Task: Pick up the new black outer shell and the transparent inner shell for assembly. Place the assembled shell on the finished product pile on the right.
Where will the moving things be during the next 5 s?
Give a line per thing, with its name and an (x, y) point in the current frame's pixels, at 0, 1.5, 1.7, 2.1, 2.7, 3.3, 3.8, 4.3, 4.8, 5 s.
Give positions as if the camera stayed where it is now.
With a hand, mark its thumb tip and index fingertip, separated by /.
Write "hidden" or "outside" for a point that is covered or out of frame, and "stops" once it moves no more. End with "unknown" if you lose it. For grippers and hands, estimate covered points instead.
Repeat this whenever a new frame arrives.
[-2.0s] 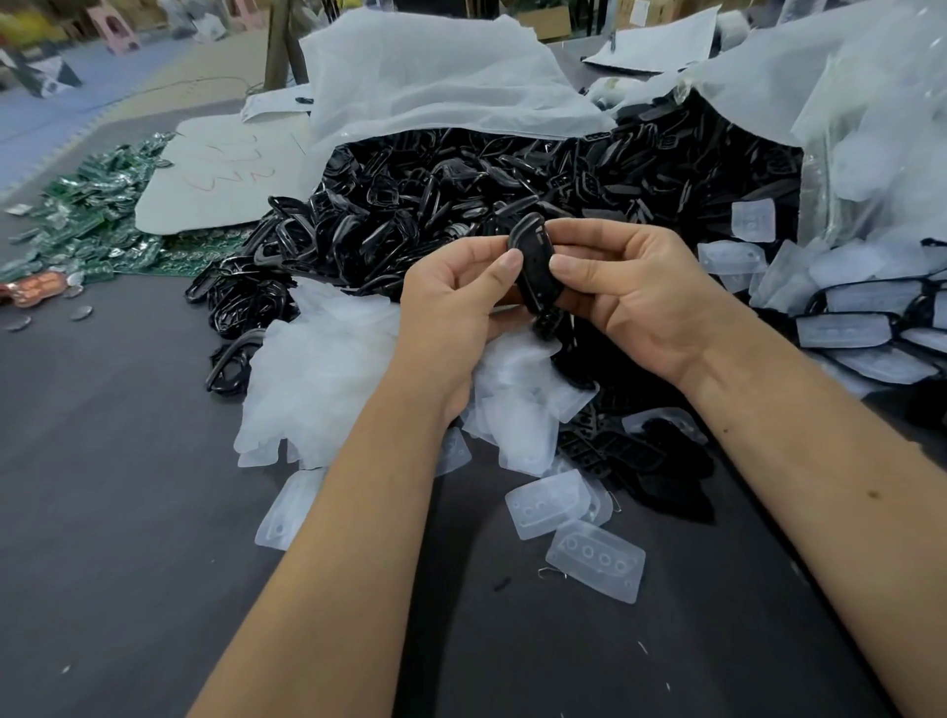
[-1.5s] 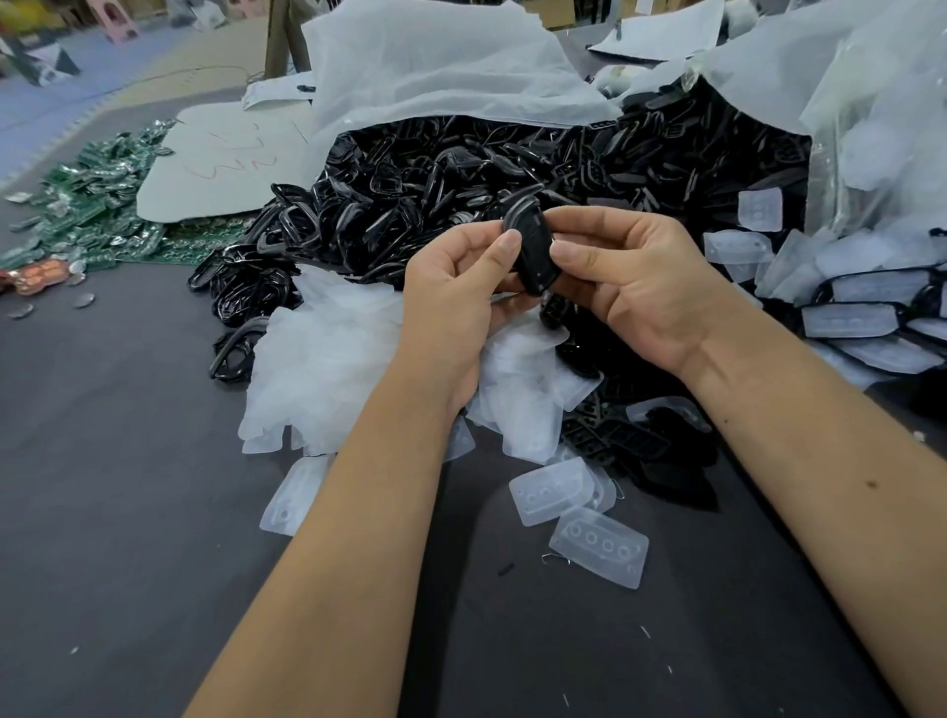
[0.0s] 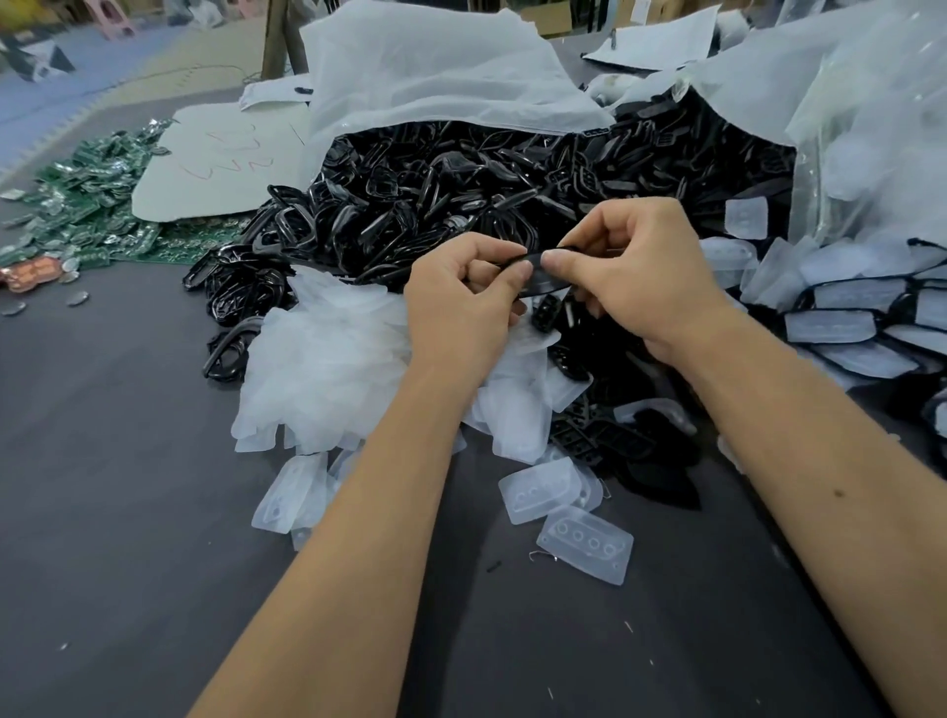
black key fob outer shell: hidden (561, 277) (514, 265) (464, 266) (460, 268) (482, 262) (492, 247) (505, 256) stops
small black button insert: hidden hidden hidden hidden (590, 256) (552, 242) (544, 245) (530, 253) (523, 245) (516, 257)
left hand: (516, 272)/(518, 262) (566, 297)/(561, 285) (529, 265)/(519, 275) (485, 250)/(462, 276) (487, 277)/(491, 231) (484, 263)/(501, 247) (471, 261)/(470, 257) (487, 275)/(507, 259) (478, 280)/(491, 253) (471, 274)/(494, 255)
right hand: (539, 256)/(560, 259) (599, 316)/(598, 279) (580, 324)/(590, 303) (614, 267)/(618, 258) (541, 266)/(553, 255) (578, 229)/(553, 234) (555, 253)/(548, 235) (534, 265)/(542, 244) (543, 241)/(533, 234) (534, 257)/(524, 245)

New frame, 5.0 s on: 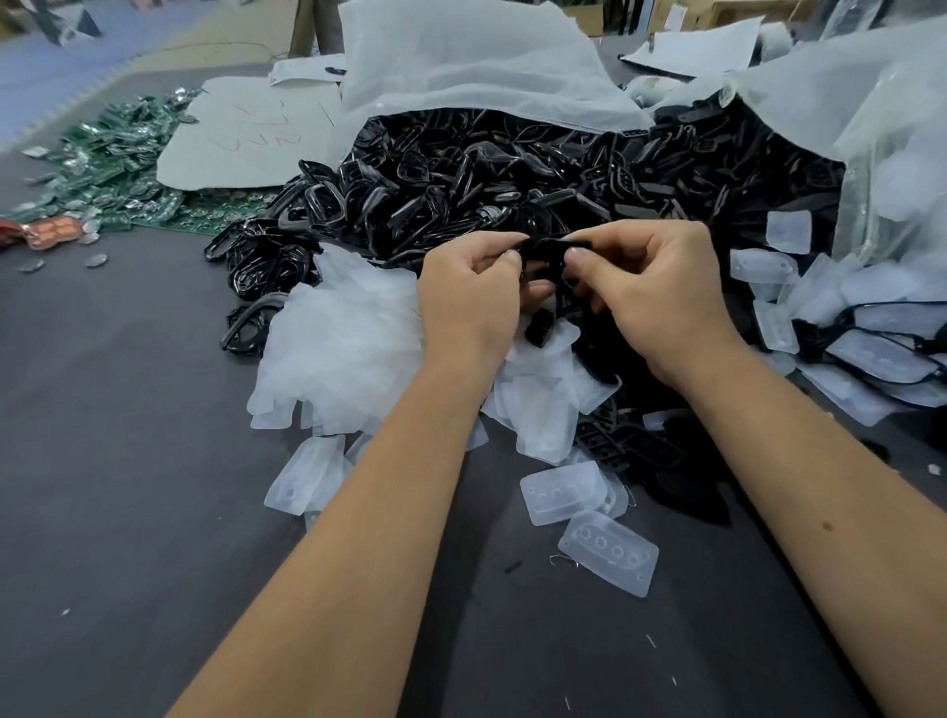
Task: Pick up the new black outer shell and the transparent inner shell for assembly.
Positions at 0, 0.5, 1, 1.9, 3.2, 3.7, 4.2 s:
small black button insert: (552, 252) (558, 247) (553, 260) (573, 234) (553, 268) (548, 265) (552, 260)
right hand: (570, 253)/(562, 240) (584, 239)/(581, 238) (572, 252)/(578, 244) (599, 225)/(606, 228) (565, 255)/(577, 259) (563, 251)/(581, 258) (564, 255)/(576, 241)

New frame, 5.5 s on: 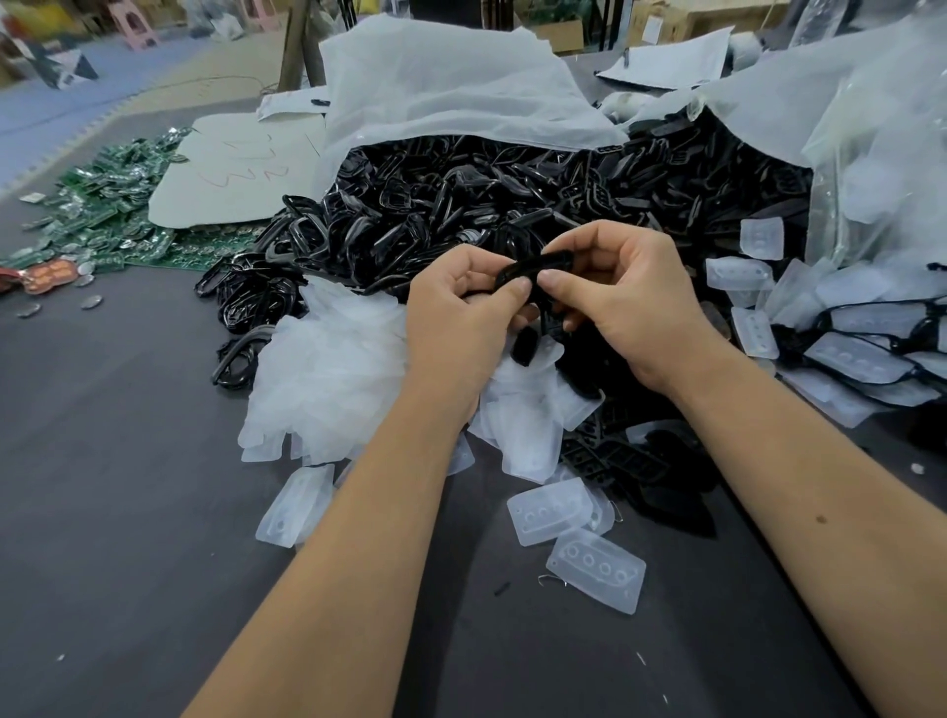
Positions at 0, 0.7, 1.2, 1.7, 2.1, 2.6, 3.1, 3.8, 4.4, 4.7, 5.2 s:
black key fob outer shell: (531, 271) (521, 278) (494, 258) (481, 254) (485, 257) (486, 255) (497, 255) (513, 279) (524, 280) (529, 282) (534, 282)
translucent silicone inner shell: hidden (544, 356) (546, 355) (537, 276) (550, 263) (551, 257) (572, 272) (563, 262) (547, 281) stops
left hand: (520, 290)/(517, 281) (520, 285)/(519, 268) (486, 270)/(482, 256) (470, 256)/(467, 244) (474, 260)/(471, 249) (473, 257)/(469, 248) (489, 260)/(484, 248) (513, 278)/(515, 264) (492, 249)/(536, 258) (484, 238)/(533, 257) (505, 249)/(541, 259)
right hand: (542, 282)/(546, 262) (545, 271)/(556, 272) (517, 386)/(540, 344) (562, 254)/(557, 259) (573, 238)/(569, 245) (574, 237)/(583, 247) (581, 253)/(584, 256) (563, 251)/(584, 248) (542, 266)/(563, 261) (540, 272)/(561, 257) (541, 268)/(572, 247)

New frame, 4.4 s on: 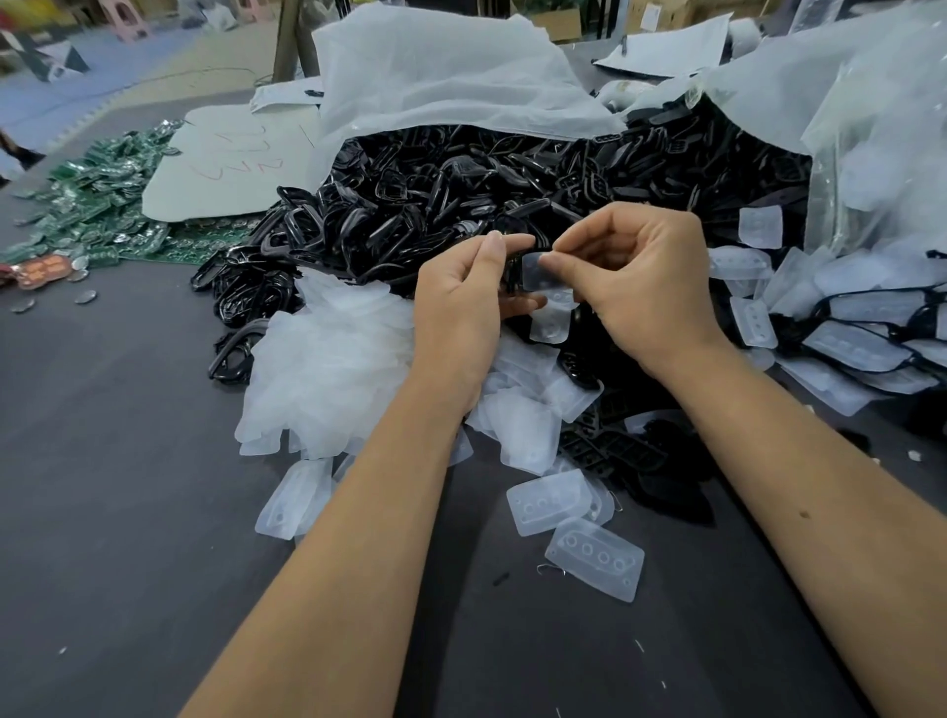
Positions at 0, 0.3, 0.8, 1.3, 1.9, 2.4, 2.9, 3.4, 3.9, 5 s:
left hand: (489, 240)/(533, 248) (481, 229)/(530, 247) (502, 240)/(538, 250) (518, 278)/(535, 251) (507, 264)/(522, 245) (511, 273)/(526, 245) (509, 271)/(526, 246) (513, 265)/(525, 243) (511, 267)/(523, 244) (525, 275)/(523, 239)

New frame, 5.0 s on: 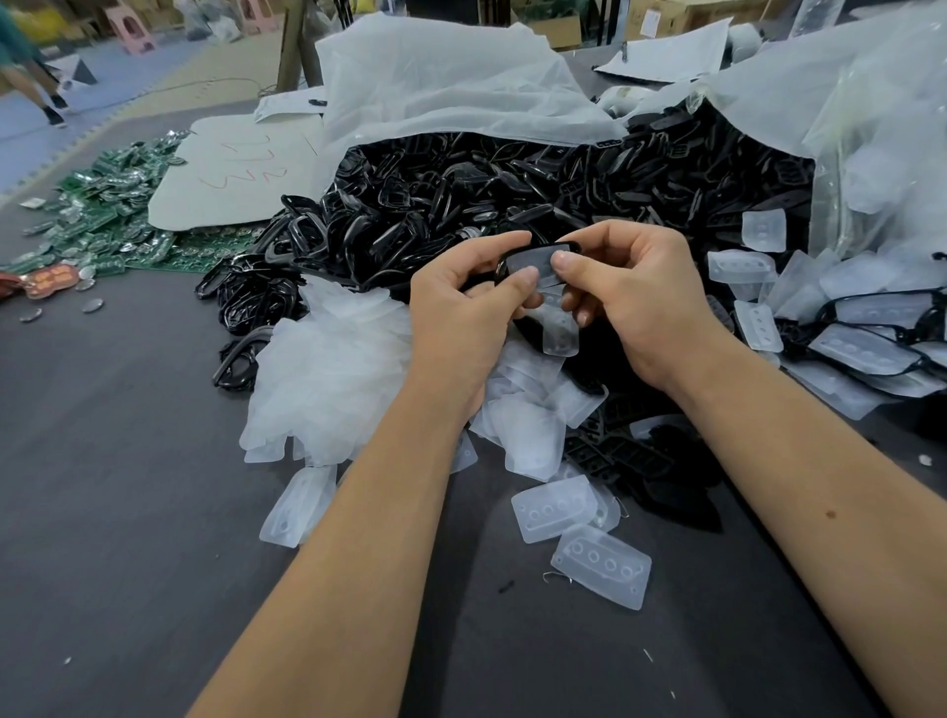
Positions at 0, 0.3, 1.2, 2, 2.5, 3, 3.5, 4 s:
black key fob outer shell: (539, 266) (537, 268) (536, 277) (534, 270) (529, 263) (517, 245) (529, 257) (533, 255)
left hand: (528, 280)/(526, 245) (519, 276)/(526, 248) (516, 278)/(528, 259) (514, 274)/(524, 252) (509, 271)/(516, 246) (474, 227)/(495, 232) (510, 255)/(521, 240) (513, 250)/(525, 263)
right hand: (553, 261)/(558, 255) (557, 263)/(553, 256) (560, 266)/(545, 263) (551, 257)/(538, 260) (550, 249)/(546, 237) (542, 258)/(535, 259) (555, 264)/(540, 242) (560, 262)/(553, 233)

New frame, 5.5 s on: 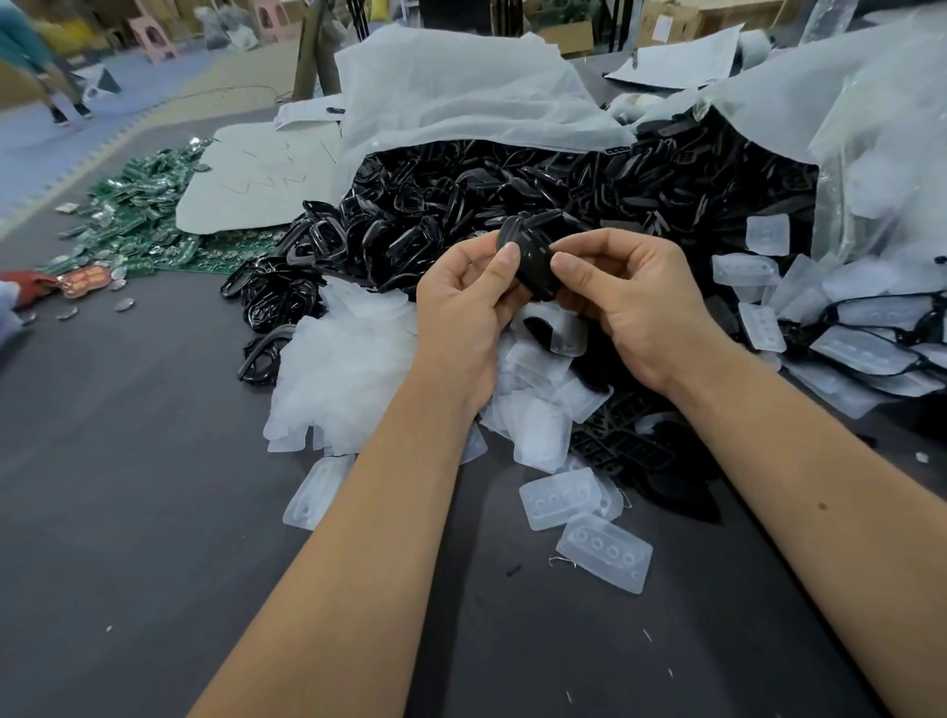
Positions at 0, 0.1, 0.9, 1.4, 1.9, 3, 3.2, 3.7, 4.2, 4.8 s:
black key fob outer shell: (530, 258) (526, 255) (537, 250) (535, 258) (534, 265) (548, 274) (547, 270) (550, 279) (553, 273) (553, 264)
translucent silicone inner shell: hidden hidden hidden hidden (532, 258) (550, 274) (547, 269) (552, 279) (554, 273) (553, 264)
left hand: (512, 260)/(520, 248) (507, 257)/(513, 247) (517, 252)/(522, 251) (512, 252)/(521, 255) (494, 232)/(529, 260) (539, 280)/(543, 267) (546, 274)/(541, 272) (537, 281)/(545, 272) (542, 277)/(547, 263) (531, 283)/(533, 258)
right hand: (553, 266)/(553, 256) (549, 268)/(549, 259) (566, 273)/(560, 254) (571, 254)/(551, 259) (567, 269)/(559, 262) (567, 274)/(564, 260) (559, 277)/(561, 264) (567, 268)/(569, 267) (567, 261)/(571, 249) (575, 252)/(567, 249)

